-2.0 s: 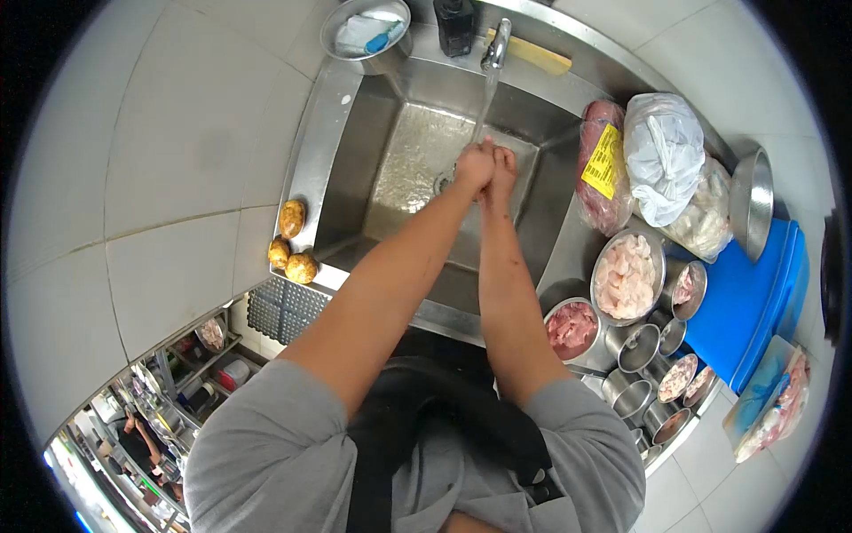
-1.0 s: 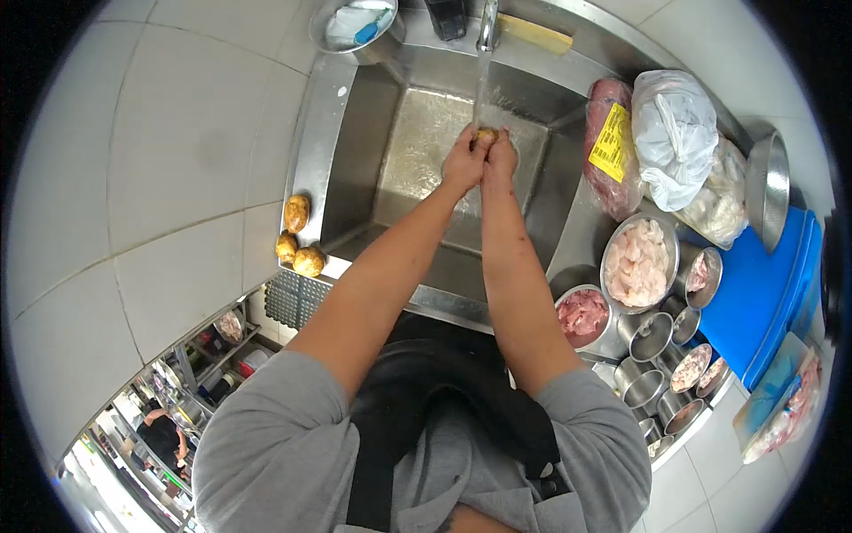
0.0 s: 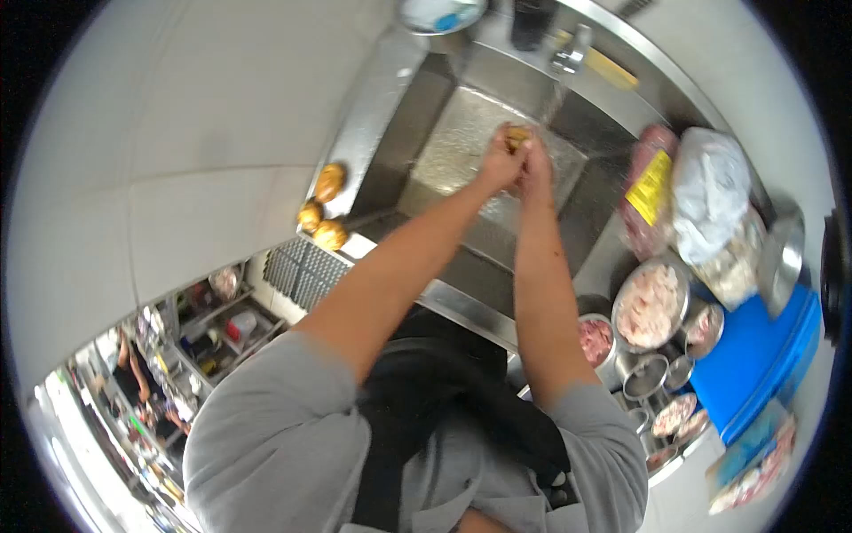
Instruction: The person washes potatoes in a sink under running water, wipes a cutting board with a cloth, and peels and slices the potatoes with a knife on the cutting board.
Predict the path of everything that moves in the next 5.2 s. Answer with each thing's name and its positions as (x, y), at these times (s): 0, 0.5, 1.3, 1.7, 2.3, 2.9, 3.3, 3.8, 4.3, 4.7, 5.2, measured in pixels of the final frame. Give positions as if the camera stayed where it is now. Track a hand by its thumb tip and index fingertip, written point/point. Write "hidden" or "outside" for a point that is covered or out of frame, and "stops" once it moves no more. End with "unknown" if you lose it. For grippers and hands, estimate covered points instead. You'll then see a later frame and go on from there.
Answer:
brown potato: (518, 136) hidden hidden (438, 225) (494, 175) (412, 227) (306, 332) (304, 413) (272, 437) (258, 457) (254, 449)
oval brown potato: (329, 183) (329, 183) (329, 183) (381, 163) (509, 145) (403, 191) (280, 319) (290, 413) (264, 439) (255, 461) (251, 452)
small brown potato: (310, 216) (310, 216) (310, 216) (310, 216) (310, 216) (310, 216) (306, 220) (333, 168) (248, 304) (219, 370) (204, 417)
round brown potato: (330, 235) (330, 235) (330, 235) (330, 235) (330, 235) (330, 235) (317, 233) hidden hidden hidden (205, 416)
left hand: (525, 138)/(511, 130) (521, 140)/(517, 147) (432, 159)/(441, 162) (430, 199)/(438, 206) (518, 141)/(510, 146) (380, 197)/(393, 179) (260, 338)/(263, 323) (275, 430)/(282, 421) (253, 453)/(256, 446) (245, 470)/(249, 465) (242, 460)/(248, 460)
right hand: (530, 134)/(518, 132) (522, 138)/(519, 133) (338, 167)/(326, 151) (372, 178)/(375, 154) (526, 131)/(510, 135) (550, 110)/(560, 89) (288, 272)/(280, 238) (315, 212)/(301, 184) (300, 270)/(300, 244) (236, 346)/(234, 327) (205, 428)/(200, 426)

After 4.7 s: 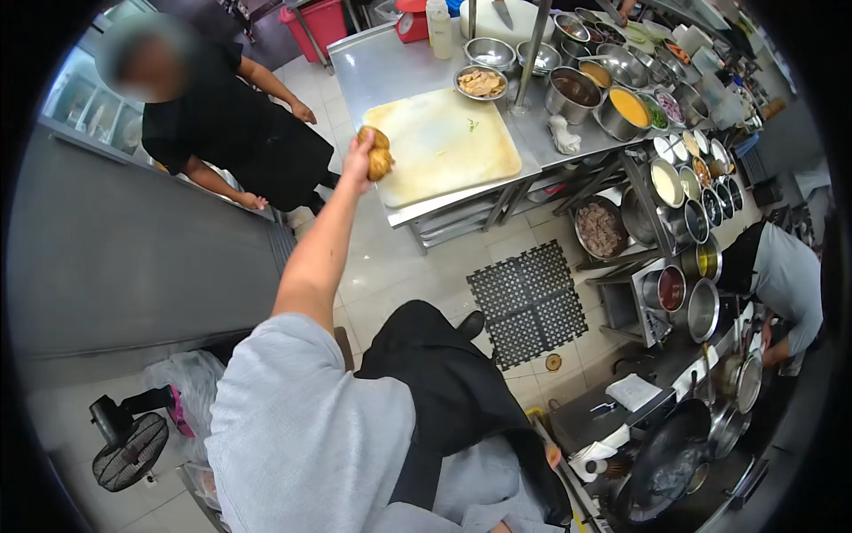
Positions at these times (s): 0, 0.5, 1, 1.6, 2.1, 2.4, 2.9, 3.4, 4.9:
brown potato: (378, 164) (390, 99) (395, 113) (394, 97) stops
oval brown potato: (374, 140) (386, 81) (387, 92) (381, 77) stops
small brown potato: (560, 346) (528, 142) (412, 71) stops
round brown potato: hidden (529, 162) (471, 118) (420, 86) stops
yellowed white cutting board: (442, 144) (442, 144) (442, 144) (442, 144) (442, 144) (442, 144) (442, 144) (445, 148) (435, 160)
steel bowl of chicken pieces: (481, 83) (481, 83) (481, 83) (481, 83) (476, 85) (453, 67) stops
left hand: (371, 131)/(373, 132) (385, 67)/(379, 71) (391, 76)/(381, 79) (396, 64)/(378, 56) (458, 91)/(454, 97) (442, 78)/(443, 82) (439, 79)/(440, 83) (389, 185)/(374, 185) (395, 210)/(382, 216)
right hand: (547, 440)/(560, 439) (513, 140)/(521, 120) (404, 73)/(404, 61) (501, 92)/(504, 97) (565, 124)/(567, 120) (570, 135)/(573, 126) (561, 132)/(567, 118) (495, 158)/(511, 134) (485, 134)/(509, 142)

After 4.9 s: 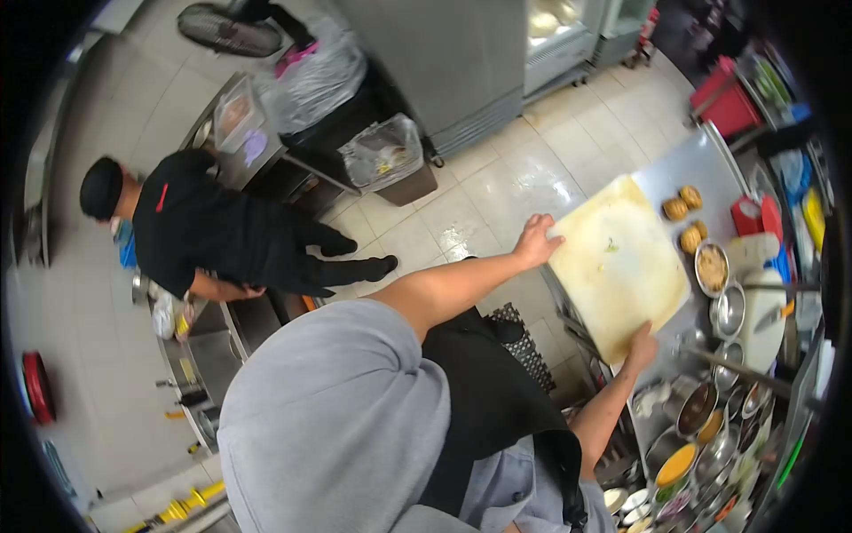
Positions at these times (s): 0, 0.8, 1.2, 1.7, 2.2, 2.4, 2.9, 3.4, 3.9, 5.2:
yellowed white cutting board: (618, 266) (453, 193) (381, 166) (362, 147) (369, 138) (373, 140) (368, 135) (366, 128) (367, 125) (362, 134)
purple cloth: (254, 144) (254, 144) (251, 142) (334, 98) (360, 112) (343, 95) (353, 114) (365, 129) (340, 109) (325, 146)
left hand: (560, 237)/(552, 224) (384, 168)/(384, 176) (264, 139)/(256, 135) (338, 103)/(338, 95) (361, 113)/(358, 111) (343, 93)/(344, 91) (352, 113)/(351, 111) (366, 129)/(364, 121) (337, 110)/(340, 102) (319, 138)/(321, 132)
right hand: (649, 319)/(642, 343) (459, 200)/(465, 193) (371, 155)/(375, 152) (344, 134)/(352, 132) (351, 133)/(358, 128) (356, 131)/(363, 126) (353, 128)/(361, 122) (350, 119)/(358, 113) (352, 117)/(361, 113) (359, 125)/(364, 121)

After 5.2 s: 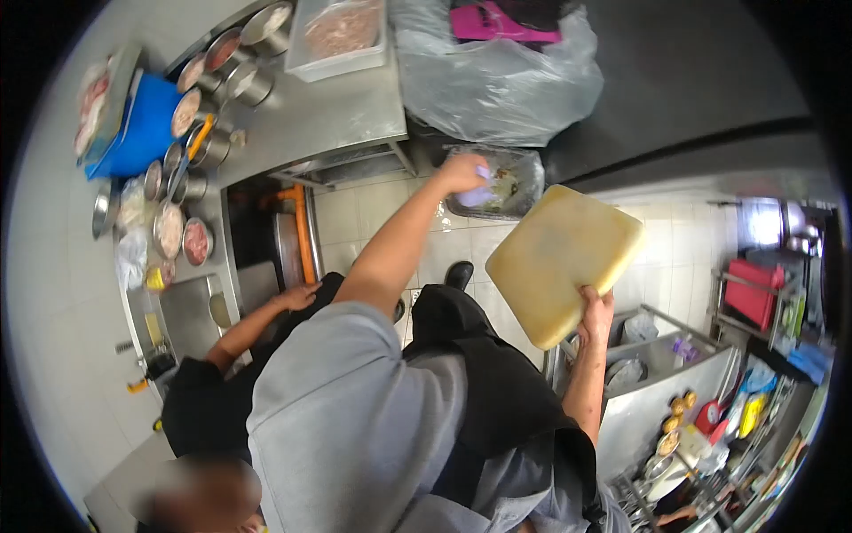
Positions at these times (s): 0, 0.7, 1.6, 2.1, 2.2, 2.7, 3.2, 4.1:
yellowed white cutting board: (563, 264) (623, 381) (619, 446) (625, 432) stops
purple cloth: (477, 188) (361, 115) stops
left hand: (482, 182)/(485, 169) (506, 192)/(508, 181) (599, 434)/(623, 412) (590, 436)/(614, 402) (591, 434)/(618, 407) (510, 411)/(506, 398) (421, 426)/(412, 426) (230, 308)/(241, 307)
right hand: (585, 284)/(587, 271) (618, 446)/(620, 431) (600, 480)/(611, 478) (581, 472)/(620, 457) (576, 472)/(614, 461) (574, 461)/(602, 452) (541, 415)/(558, 404) (528, 386)/(536, 383)

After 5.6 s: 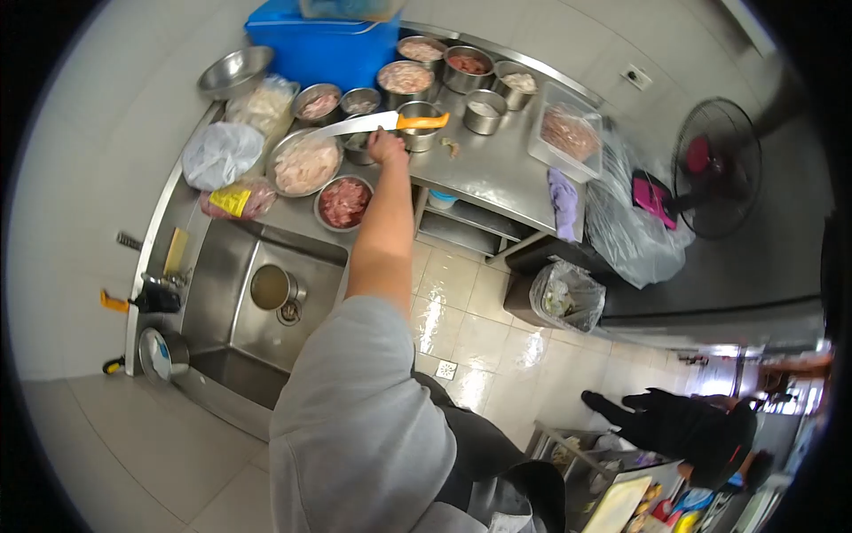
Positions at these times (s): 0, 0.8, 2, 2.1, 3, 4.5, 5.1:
small brown potato: hidden hidden hidden hidden (660, 525) outside outside
large knife with orange handle: (379, 123) (612, 486) outside outside outside outside outside
left hand: (380, 125)/(380, 127) (602, 497)/(599, 495) (652, 509)/(652, 510) (649, 508)/(649, 510) (656, 519)/(657, 512) outside outside
right hand: (520, 460)/(520, 464) (580, 507)/(584, 506) outside outside outside outside outside

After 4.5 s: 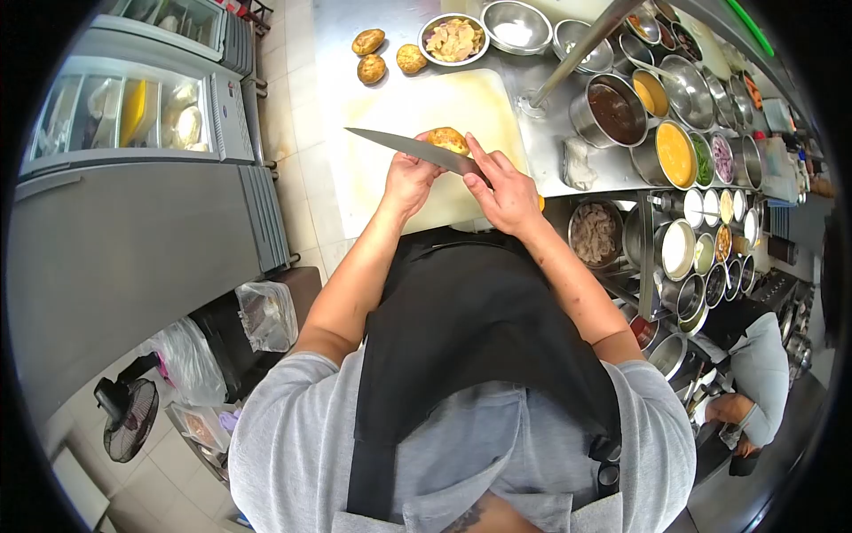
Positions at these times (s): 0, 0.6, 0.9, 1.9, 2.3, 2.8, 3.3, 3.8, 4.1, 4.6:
small brown potato: (446, 141) (455, 143) (460, 146) (457, 154) (435, 135) (439, 125) (463, 116) (463, 105) (461, 106) (471, 113)
large knife with orange handle: (433, 155) (433, 150) (436, 149) (425, 111) (457, 100) (439, 113) (447, 115) (441, 111) (441, 106) (449, 69)
left hand: (441, 152)/(446, 136) (448, 155)/(453, 148) (448, 160)/(459, 154) (456, 155)/(464, 146) (425, 134)/(439, 119) (434, 126)/(438, 112) (456, 128)/(461, 105) (459, 117)/(460, 88) (460, 119)/(441, 89) (472, 116)/(458, 87)
right hand: (468, 177)/(469, 140) (465, 182)/(478, 137) (468, 182)/(480, 142) (471, 140)/(470, 134) (466, 107)/(461, 125) (477, 133)/(472, 109) (484, 142)/(482, 108) (483, 139)/(484, 95) (482, 137)/(484, 92) (496, 106)/(489, 81)

